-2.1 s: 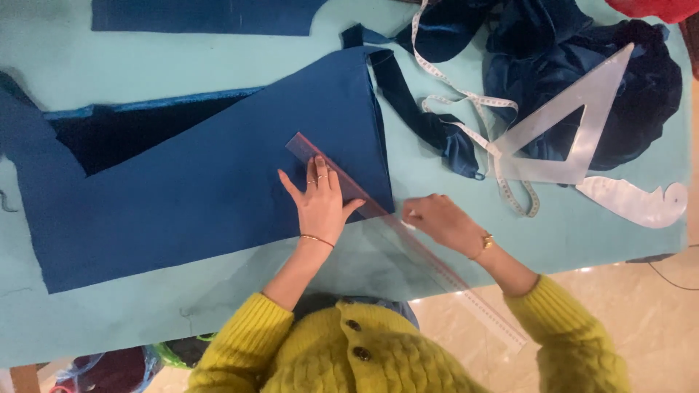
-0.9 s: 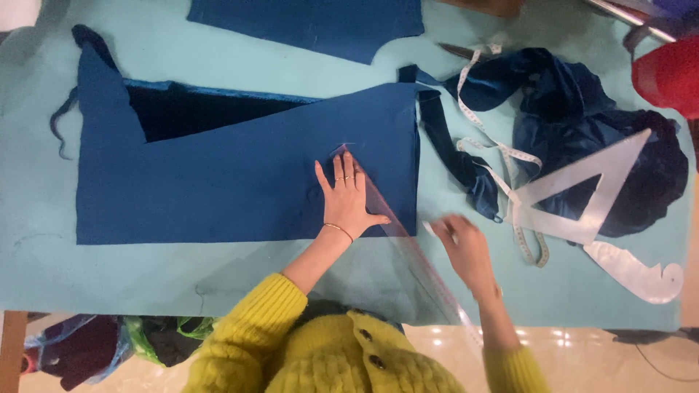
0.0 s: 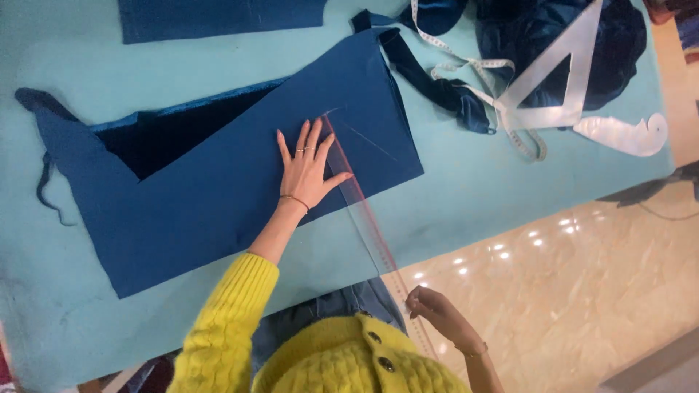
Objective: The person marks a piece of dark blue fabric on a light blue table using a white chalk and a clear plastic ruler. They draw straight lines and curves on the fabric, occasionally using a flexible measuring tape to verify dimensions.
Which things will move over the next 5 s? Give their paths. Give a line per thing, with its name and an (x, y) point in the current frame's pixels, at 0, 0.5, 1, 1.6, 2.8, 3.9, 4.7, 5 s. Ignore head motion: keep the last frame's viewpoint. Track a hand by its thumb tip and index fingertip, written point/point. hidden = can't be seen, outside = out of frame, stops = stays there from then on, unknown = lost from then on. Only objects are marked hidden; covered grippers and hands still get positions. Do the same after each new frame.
clear straight ruler with red edge: (375, 237) (371, 246) (370, 245) (367, 243) (376, 251) (447, 201) (458, 118) (444, 123)
white tailor's chalk: (410, 308) (395, 303) (392, 301) (393, 244) (394, 273) (437, 227) (434, 126) (353, 127)
left hand: (352, 174)/(332, 132) (352, 175)/(335, 131) (351, 177)/(334, 132) (349, 176)/(334, 134) (351, 176)/(336, 133) (350, 173)/(333, 126) (385, 178)/(366, 142) (363, 169)/(342, 135)
right hand: (410, 300)/(410, 312) (398, 297)/(397, 310) (393, 293)/(397, 308) (399, 244)/(399, 245) (397, 274)/(398, 274) (447, 225)/(441, 234) (436, 128)/(437, 126) (354, 127)/(355, 126)

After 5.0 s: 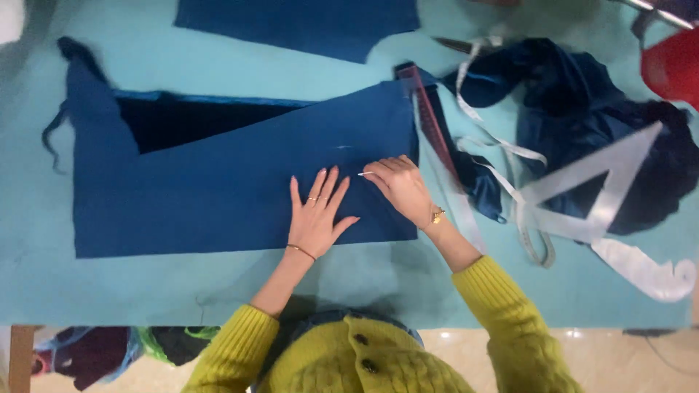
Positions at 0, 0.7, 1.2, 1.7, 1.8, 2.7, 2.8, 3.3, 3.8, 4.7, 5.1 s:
white tailor's chalk: (364, 174) (381, 191) (369, 185) (358, 178) (357, 176) (350, 157) (348, 156) (343, 145) (352, 164) (353, 167) (385, 191)
left hand: (360, 217)/(349, 178) (359, 215)/(346, 175) (359, 215)/(347, 175) (358, 215)/(344, 176) (359, 215)/(344, 175) (354, 197)/(341, 160) (354, 197)/(341, 160) (352, 193)/(339, 157) (348, 182)/(336, 149) (349, 190)/(342, 160) (349, 190)/(342, 160)
right hand: (364, 174)/(366, 173) (386, 183)/(396, 196) (396, 197)/(400, 205) (364, 174)/(370, 184) (375, 173)/(376, 181) (351, 158)/(351, 154) (349, 156)/(350, 154) (346, 143)/(347, 143) (355, 165)/(355, 167) (356, 168)/(356, 168) (385, 185)/(387, 191)

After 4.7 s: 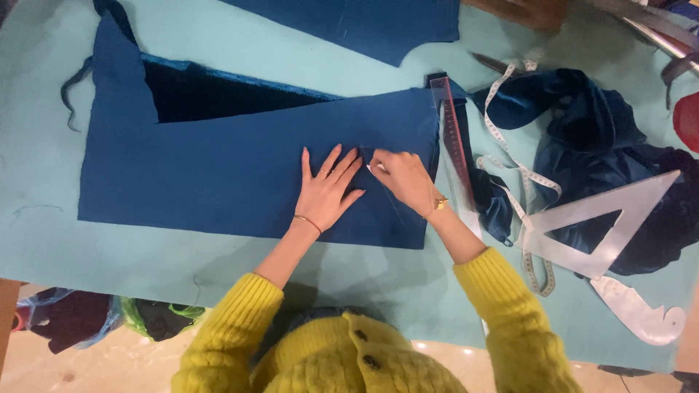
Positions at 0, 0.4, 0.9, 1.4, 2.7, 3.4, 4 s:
white tailor's chalk: (371, 167) (400, 195) (383, 181) (408, 202) (403, 197) (388, 184) (406, 196)
left hand: (364, 189)/(362, 159) (365, 190)/(362, 158) (380, 214)/(379, 183) (380, 210)/(379, 182) (372, 197)/(371, 171) (384, 213)/(385, 186) (397, 227)/(401, 198)
right hand: (375, 168)/(374, 168) (402, 190)/(402, 196) (390, 180)/(388, 181) (413, 205)/(409, 203) (408, 196)/(407, 199) (394, 183)/(391, 182) (413, 201)/(415, 205)

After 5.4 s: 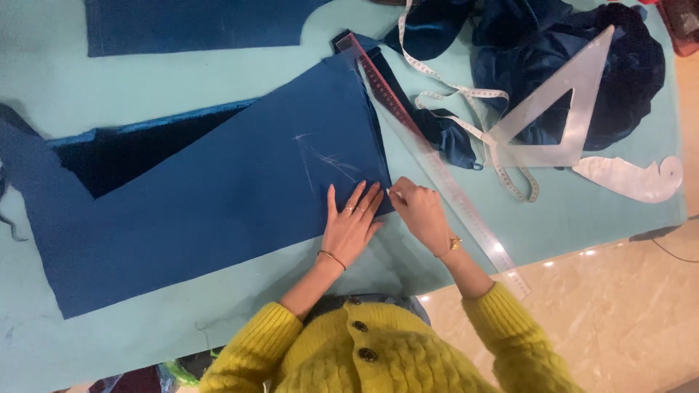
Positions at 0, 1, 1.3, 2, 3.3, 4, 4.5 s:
white tailor's chalk: (389, 191) (405, 202) (399, 186) (416, 187) (396, 205) (404, 219) (420, 216)
left hand: (383, 220)/(384, 191) (396, 243)/(396, 222) (396, 231)/(399, 192) (418, 271)/(428, 250) (384, 225)/(382, 199) (386, 232)/(390, 208) (396, 254)/(400, 240)
right hand: (396, 195)/(396, 194) (410, 202)/(409, 199) (406, 191)/(407, 189) (424, 191)/(423, 187) (402, 207)/(402, 205) (402, 221)/(402, 218) (426, 216)/(424, 213)

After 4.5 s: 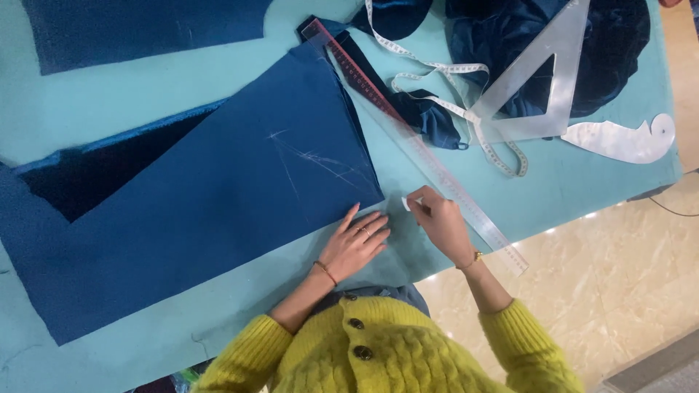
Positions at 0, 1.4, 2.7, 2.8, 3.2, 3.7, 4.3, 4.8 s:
white tailor's chalk: (406, 203) (407, 203) (423, 204) stops
white measuring tape: (448, 81) (448, 81) (445, 86) (448, 86) (490, 79) (459, 98) (453, 163) (436, 146)
left hand: (386, 243)/(389, 229) (379, 226)/(378, 199) (374, 234)/(378, 194) (373, 234)/(377, 194) (366, 227)/(369, 191) (321, 188)/(325, 193) (314, 201)/(310, 214) (299, 182)/(296, 183)
right hand: (413, 203)/(410, 199) (411, 204)/(408, 200) (440, 111)/(445, 109) (443, 109)/(447, 114) (451, 119)/(437, 126) (393, 198)/(387, 200) (562, 132)/(537, 100) (484, 143)/(497, 170)

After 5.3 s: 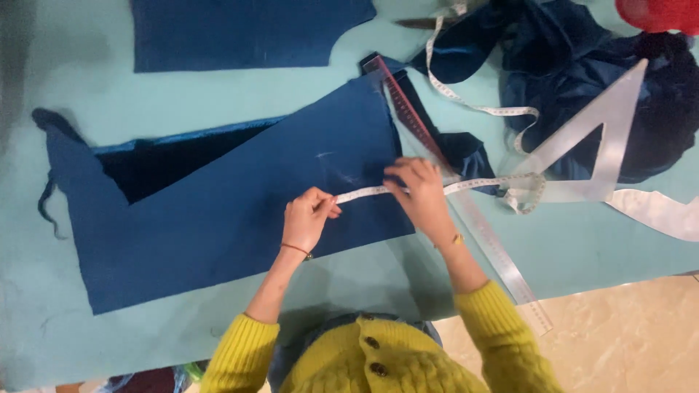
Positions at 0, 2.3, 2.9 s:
white measuring tape: (475, 183) (531, 198) (495, 188)
left hand: (333, 198)/(335, 200) (351, 165)/(347, 158) (370, 209)/(366, 193)
right hand: (388, 181)/(388, 171) (653, 213)/(677, 206) (403, 212)/(407, 189)

